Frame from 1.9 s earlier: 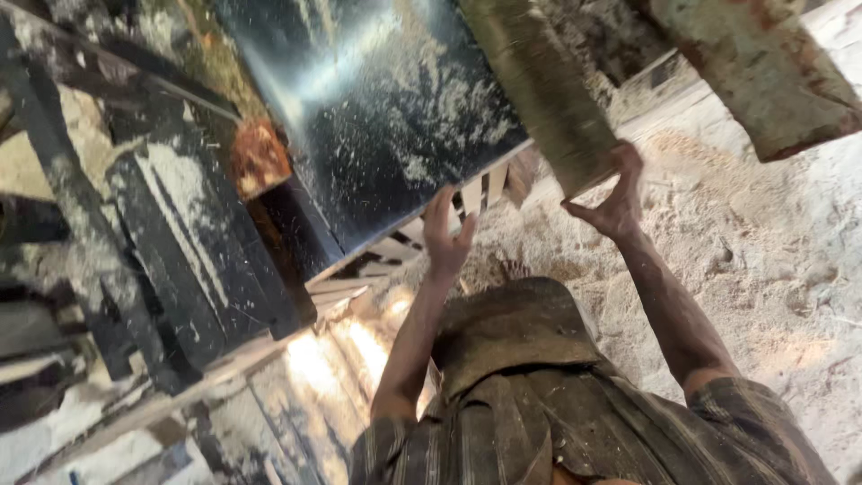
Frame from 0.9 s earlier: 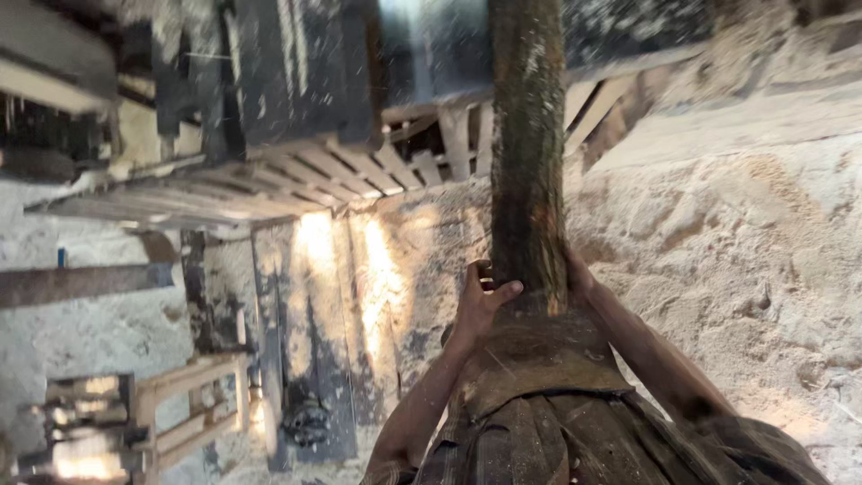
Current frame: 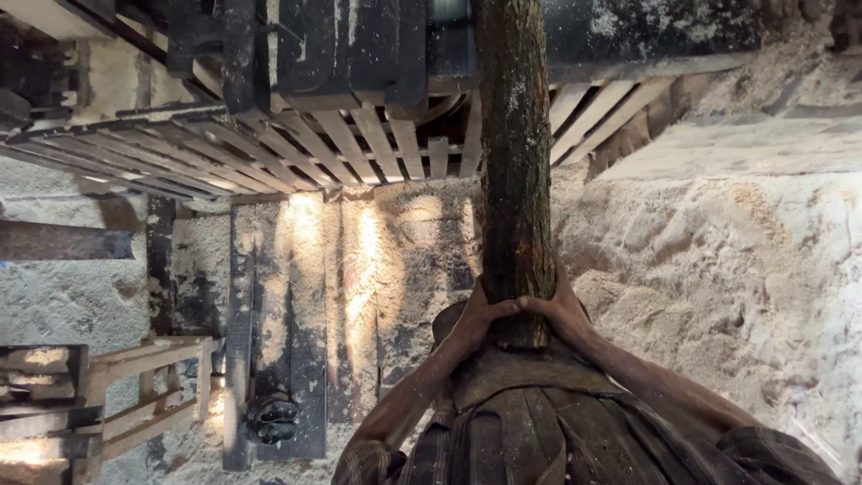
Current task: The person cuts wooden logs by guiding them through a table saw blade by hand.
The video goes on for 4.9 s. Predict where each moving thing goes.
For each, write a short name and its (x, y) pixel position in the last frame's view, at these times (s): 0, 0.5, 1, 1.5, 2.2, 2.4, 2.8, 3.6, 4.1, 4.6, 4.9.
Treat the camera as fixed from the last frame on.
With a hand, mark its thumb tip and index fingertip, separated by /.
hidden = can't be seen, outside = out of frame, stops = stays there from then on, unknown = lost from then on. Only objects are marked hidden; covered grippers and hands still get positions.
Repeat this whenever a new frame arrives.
dark green-barked log: (515, 162) (511, 125) (508, 90) (505, 26) outside outside outside outside (486, 4) outside outside
left hand: (519, 307)/(500, 270) (517, 302)/(498, 245) (511, 259)/(496, 213) (507, 184)/(496, 150) (513, 157)/(490, 129) (512, 141)/(491, 115) (505, 79)/(497, 68) (498, 57)/(493, 52) (477, 27)/(468, 28) (462, 14)/(441, 12) (388, 39)/(379, 26)
right hand: (519, 307)/(556, 255) (517, 285)/(556, 233) (513, 250)/(549, 205) (510, 172)/(541, 132) (504, 147)/(548, 94) (506, 126)/(545, 78) (501, 56)/(538, 5) (499, 42)/(535, 15) (488, 2)/outside outside outside

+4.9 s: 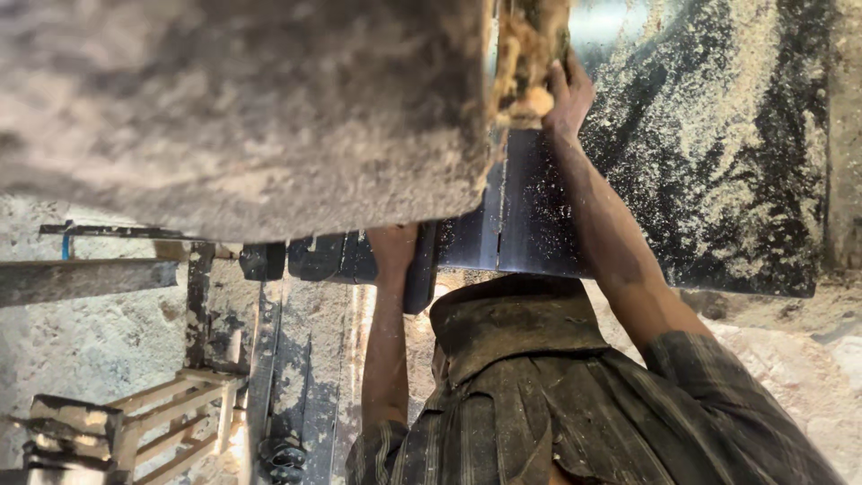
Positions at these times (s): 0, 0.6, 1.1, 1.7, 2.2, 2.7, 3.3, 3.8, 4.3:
dark green-barked log: (541, 47) (620, 5) (669, 209) (529, 430) (522, 410) (521, 355) (524, 283) (525, 232) (524, 237)
left hand: (413, 212)/(405, 196) (402, 207)/(382, 188) (492, 299)/(475, 268) outside outside/(506, 484) outside/(501, 453) (501, 413)/(505, 386) (508, 351)/(490, 313) (508, 361)/(484, 318)
right hand: (559, 67)/(569, 52) (682, 106)/(690, 96) (646, 190)/(721, 127) outside/(577, 453) outside/(563, 475) outside/(564, 436) (509, 429)/(564, 363) (514, 370)/(567, 305) (518, 361)/(569, 312)

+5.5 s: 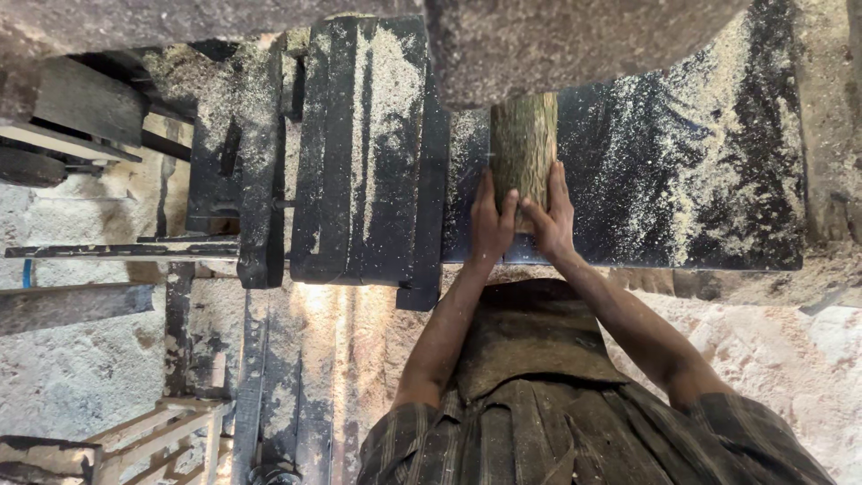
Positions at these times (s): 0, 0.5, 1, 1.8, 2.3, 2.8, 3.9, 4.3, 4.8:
dark green-barked log: (523, 141) (520, 82) (549, 112) (595, 157) (547, 250) (489, 381) (474, 229) (477, 185) (478, 167)
narrow dark guide plank: (428, 175) (429, 161) (445, 202) (434, 137) stops
left hand: (511, 191)/(487, 168) (452, 277)/(410, 255) (454, 351)/(417, 330) (502, 305)/(478, 279) (524, 350)/(510, 316) outside/(463, 466) (472, 406)/(463, 338) (470, 334)/(455, 279) (472, 329)/(446, 289)
right hand: (526, 200)/(560, 162) (507, 135)/(537, 93) (490, 238)/(502, 208) (434, 208)/(448, 150) (511, 276)/(583, 233) (472, 454)/(523, 395) (465, 311)/(518, 257) (465, 241)/(518, 196) (477, 325)/(488, 307)

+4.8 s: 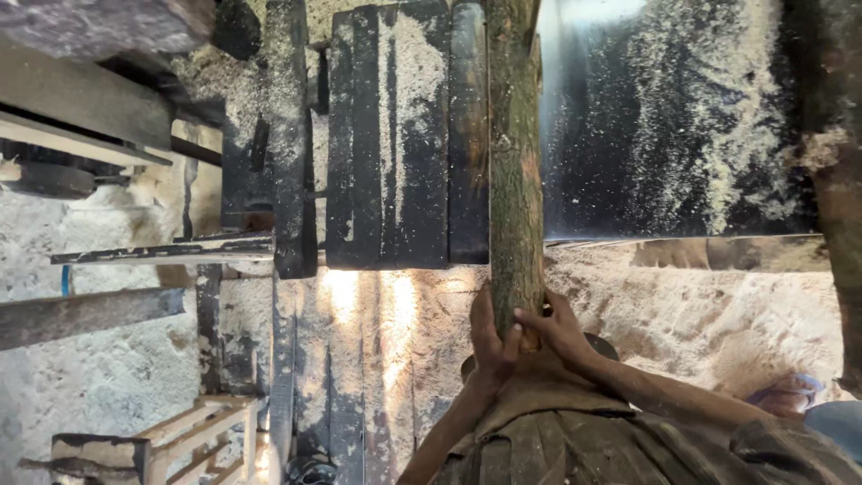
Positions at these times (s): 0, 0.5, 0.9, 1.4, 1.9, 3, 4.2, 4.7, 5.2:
dark green-barked log: (516, 162) (510, 117) (515, 82) (527, 69) hidden hidden hidden hidden hidden
pale log with reddish patches: (835, 168) (835, 168) (835, 168) outside (743, 243) (573, 342) (566, 268) (562, 228) (558, 185)
left hand: (517, 322)/(487, 284) (517, 248)/(485, 214) (513, 162)/(482, 135) (504, 155)/(500, 131) (650, 284)/(663, 281) outside/(561, 469) outside/(553, 414) (574, 453)/(554, 380) (574, 397)/(552, 335)
right hand: (520, 318)/(528, 301) (521, 239)/(520, 235) (519, 153)/(525, 156) (861, 250)/outside (705, 273)/(794, 250) outside/(621, 434) (559, 474)/(613, 378) (559, 430)/(607, 341) (563, 378)/(606, 291)

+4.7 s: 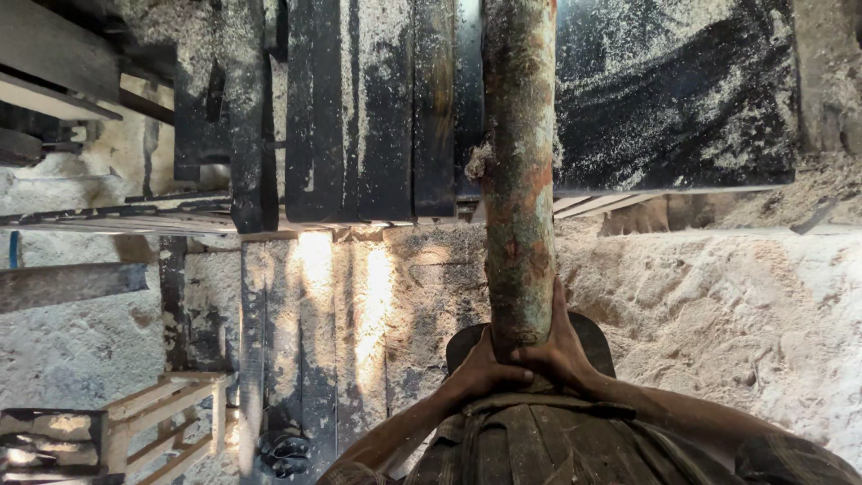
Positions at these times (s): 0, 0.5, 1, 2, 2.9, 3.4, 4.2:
pale log with reddish patches: (520, 168) (517, 122) (520, 76) (513, 78) (511, 11) outside outside
left hand: (528, 375)/(513, 317) (529, 325)/(512, 276) (527, 275)/(517, 238) (524, 275)/(504, 228) (520, 171)/(497, 144) (512, 124)/(493, 110) (416, 144)/(380, 125)
right hand: (516, 357)/(561, 275) (519, 307)/(559, 228) (521, 256)/(559, 181) (511, 256)/(551, 179) (513, 139)/(550, 79) (516, 74)/(545, 32) outside

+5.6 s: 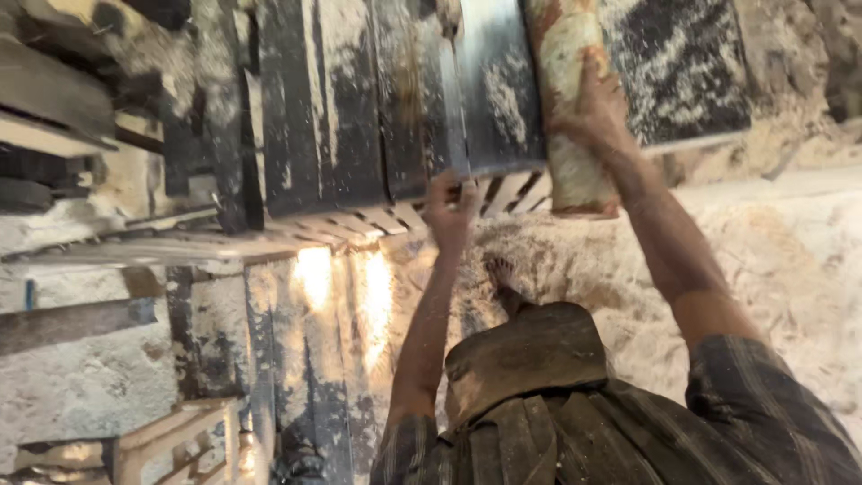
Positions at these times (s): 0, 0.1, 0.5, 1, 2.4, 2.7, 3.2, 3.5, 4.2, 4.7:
pale log with reddish patches: (574, 94) (560, 132) (524, 251) (513, 228) (493, 113) (488, 74) (488, 60) (482, 64) (479, 18) outside
left hand: (473, 186)/(459, 172) (524, 213)/(518, 214) (536, 395)/(521, 356) (523, 370)/(508, 338) (524, 275)/(469, 215) (515, 220)/(476, 173) (508, 175)/(468, 138) (487, 204)/(463, 181) (480, 130)/(460, 116) (461, 73)/(429, 60)
right hand: (546, 124)/(598, 39) (535, 168)/(582, 95) (533, 390)/(573, 320) (522, 362)/(565, 304) (505, 236)/(539, 192) (499, 190)/(534, 151) (497, 144)/(531, 110) (500, 186)/(530, 151) (498, 117)/(499, 102) (493, 32)/(502, 7)

